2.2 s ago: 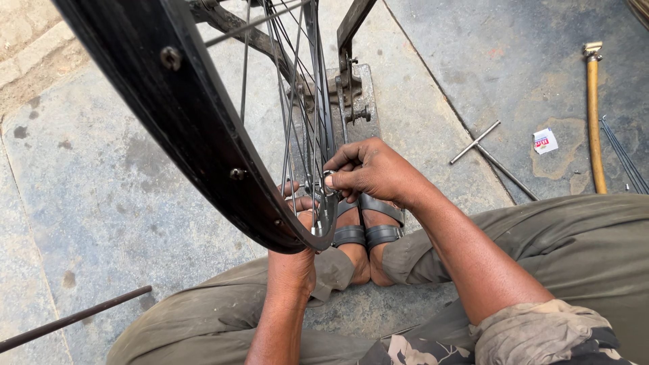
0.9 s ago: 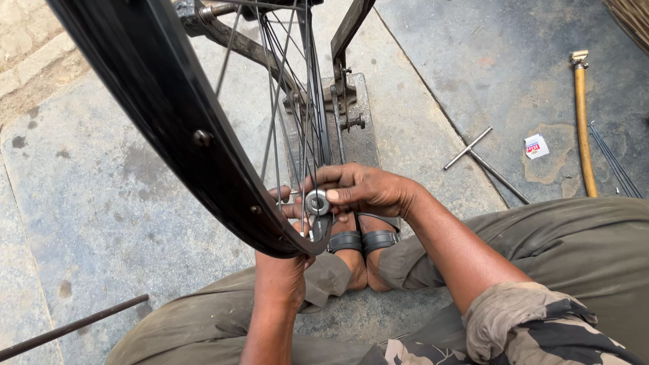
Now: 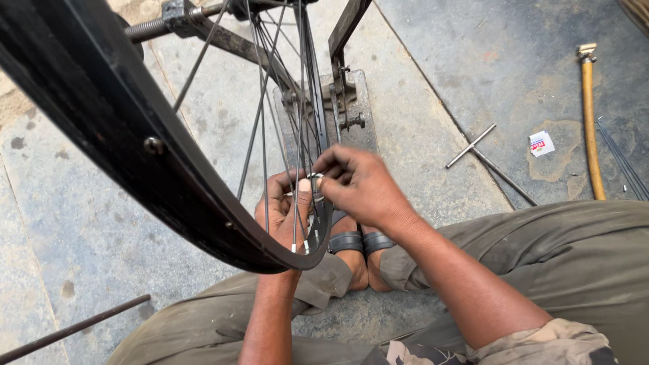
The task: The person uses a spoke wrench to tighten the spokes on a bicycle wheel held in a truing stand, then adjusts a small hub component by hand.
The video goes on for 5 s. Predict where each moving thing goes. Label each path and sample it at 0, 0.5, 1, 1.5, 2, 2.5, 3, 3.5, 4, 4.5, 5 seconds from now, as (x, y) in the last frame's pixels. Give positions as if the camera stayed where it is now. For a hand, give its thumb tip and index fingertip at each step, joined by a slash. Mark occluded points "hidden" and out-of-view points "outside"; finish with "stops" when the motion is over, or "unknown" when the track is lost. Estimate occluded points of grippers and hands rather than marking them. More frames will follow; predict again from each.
round silver spoke wrench: (315, 185) (327, 189) (325, 188) (327, 194) (324, 196) (326, 184) (327, 183) (329, 189) (323, 196) stops
black spoked bicycle wheel: (198, 127) (214, 125) (229, 124) (215, 121) (204, 116) (219, 123) (219, 123) (218, 125) (210, 120) stops
left hand: (306, 185)/(302, 176) (319, 193)/(311, 179) (317, 189)/(311, 181) (316, 195)/(310, 185) (303, 185)/(296, 173) (315, 177)/(305, 156) (319, 180)/(301, 157) (321, 183)/(303, 158) (314, 186)/(296, 157) (308, 188)/(288, 156) (308, 188)/(287, 154)
right hand: (323, 183)/(322, 175) (329, 185)/(328, 179) (321, 190)/(326, 179) (318, 192)/(321, 177) (317, 203)/(320, 190) (325, 183)/(323, 171) (327, 186)/(324, 172) (320, 194)/(317, 176) (314, 195)/(307, 177) (325, 198)/(304, 170) (311, 204)/(311, 184)

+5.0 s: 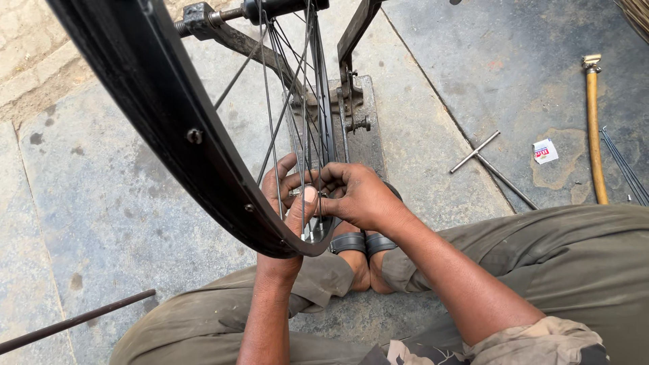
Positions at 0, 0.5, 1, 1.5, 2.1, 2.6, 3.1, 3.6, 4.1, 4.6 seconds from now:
round silver spoke wrench: (321, 201) (318, 204) (329, 186) (324, 193) (322, 194) (323, 187) (324, 188) (317, 196) (313, 206) (310, 208)
black spoked bicycle wheel: (221, 122) (209, 123) (226, 123) (231, 124) (231, 122) (245, 124) (236, 123) (241, 122) (225, 123) (223, 126)
left hand: (311, 190)/(291, 158) (309, 193)/(291, 161) (312, 188)/(292, 157) (311, 189)/(293, 158) (311, 191)/(294, 159) (296, 190)/(288, 158) (301, 186)/(294, 157) (303, 187)/(296, 157) (290, 199)/(287, 162) (282, 169)/(285, 148)
right hand: (313, 207)/(313, 188) (319, 201)/(313, 184) (331, 185)/(328, 173) (325, 194)/(324, 179) (323, 201)/(333, 191) (318, 191)/(327, 187) (325, 189)/(321, 181) (315, 201)/(317, 181) (321, 205)/(302, 186) (310, 210)/(309, 196)

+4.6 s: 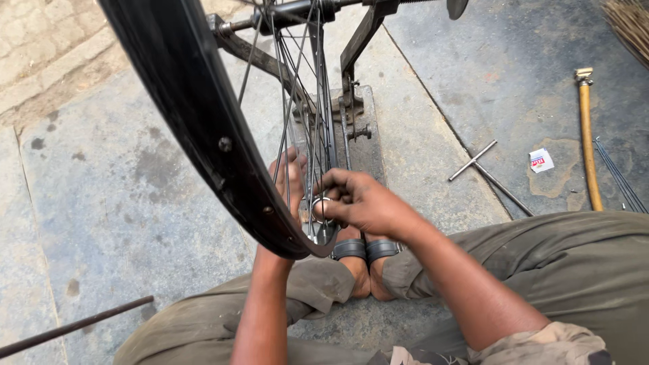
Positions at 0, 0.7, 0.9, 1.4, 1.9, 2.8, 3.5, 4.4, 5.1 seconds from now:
round silver spoke wrench: (320, 207) (340, 188) (338, 190) (337, 191) (335, 193) (339, 188) (342, 186) (351, 177) (335, 189)
black spoked bicycle wheel: (239, 124) (247, 121) (249, 122) (248, 122) (245, 120) (265, 123) (262, 114) (279, 113) (263, 114)
left hand: (296, 166)/(297, 147) (321, 170)/(314, 157) (322, 170)/(316, 157) (321, 171)/(317, 158) (320, 171)/(316, 158) (329, 178)/(320, 163) (332, 177)/(321, 161) (335, 177)/(322, 158) (329, 177)/(313, 159)
right hand: (320, 208)/(320, 195) (336, 194)/(339, 182) (338, 193)/(339, 183) (329, 189)/(341, 178) (333, 192)/(337, 182) (339, 185)/(333, 179) (335, 194)/(339, 184) (352, 175)/(348, 164) (337, 191)/(330, 177)

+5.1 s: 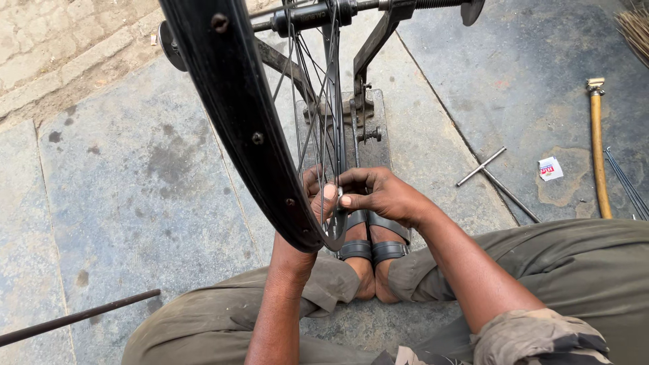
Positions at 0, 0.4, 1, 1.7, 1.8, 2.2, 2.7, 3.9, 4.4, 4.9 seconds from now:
round silver spoke wrench: (340, 197) (341, 199) (335, 210) (335, 205) (344, 176) (341, 194) (341, 196) (337, 205) (335, 241) (336, 224)
black spoked bicycle wheel: (271, 123) (274, 123) (286, 123) (280, 126) (279, 126) (259, 126) (268, 127) (262, 128) (279, 79) (285, 72)
left hand: (334, 186)/(318, 167) (330, 194)/(321, 182) (328, 184)/(331, 170) (322, 178)/(340, 195) (322, 178)/(339, 192) (316, 176)/(335, 181) (320, 178)/(334, 181) (318, 181)/(326, 177) (318, 174)/(334, 169) (335, 170)/(351, 170)
right hand: (341, 199)/(334, 185) (340, 207)/(346, 196) (333, 216)/(343, 208) (331, 201)/(341, 190) (343, 186)/(352, 171) (344, 193)/(341, 183) (340, 195)/(337, 186) (346, 198)/(332, 192) (325, 236)/(343, 234) (328, 209)/(324, 215)

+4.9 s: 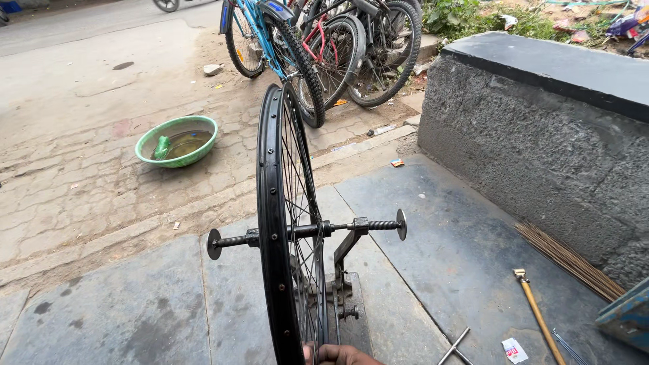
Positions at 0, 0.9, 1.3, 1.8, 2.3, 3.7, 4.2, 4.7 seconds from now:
round silver spoke wrench: outside (323, 329) (329, 330) (330, 327) (325, 330) (333, 315) (325, 331) (322, 335)
black spoked bicycle wheel: (291, 231) (280, 269) (283, 270) (283, 270) (282, 271) (270, 270) (276, 270) (278, 270)
left hand: (323, 308)/(335, 310) (315, 317)/(317, 308) (317, 315)/(317, 305) (318, 318)/(319, 306) (316, 315)/(318, 307) (306, 312)/(313, 305) (312, 315)/(314, 304) (313, 314)/(314, 304)
right hand: (314, 350)/(309, 358) (322, 325)/(324, 318) (330, 327)/(330, 323) (328, 326)/(332, 320) (324, 332)/(325, 322) (334, 316)/(334, 308) (324, 330)/(326, 323) (315, 335)/(320, 321)

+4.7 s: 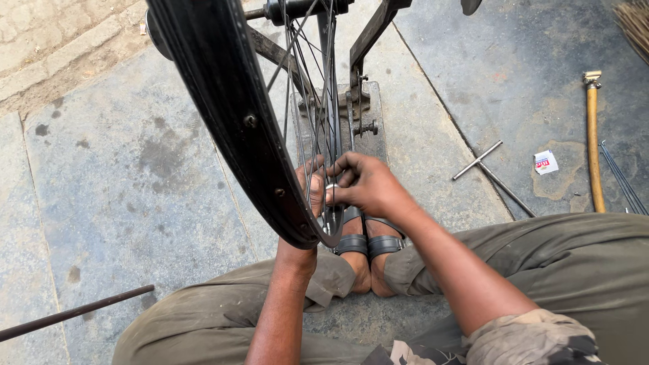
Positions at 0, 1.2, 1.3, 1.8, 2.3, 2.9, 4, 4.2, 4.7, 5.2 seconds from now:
black spoked bicycle wheel: (265, 120) (265, 118) (257, 116) (252, 117) (247, 116) (254, 117) (264, 122) (263, 121) (252, 121) (255, 119)
left hand: (317, 174)/(319, 158) (319, 185)/(317, 157) (313, 184)/(318, 155) (306, 191)/(306, 154) (313, 196)/(304, 155) (316, 196)/(317, 163) (314, 199)/(317, 184) (317, 197)/(319, 183) (309, 204)/(307, 166) (319, 203)/(308, 167)
right hand: (323, 193)/(328, 177) (340, 195)/(336, 183) (341, 198)/(336, 184) (330, 206)/(326, 198) (331, 207)/(331, 197) (347, 188)/(346, 181) (343, 197)/(336, 184) (343, 199)/(335, 183) (338, 204)/(323, 188) (325, 205)/(326, 179)

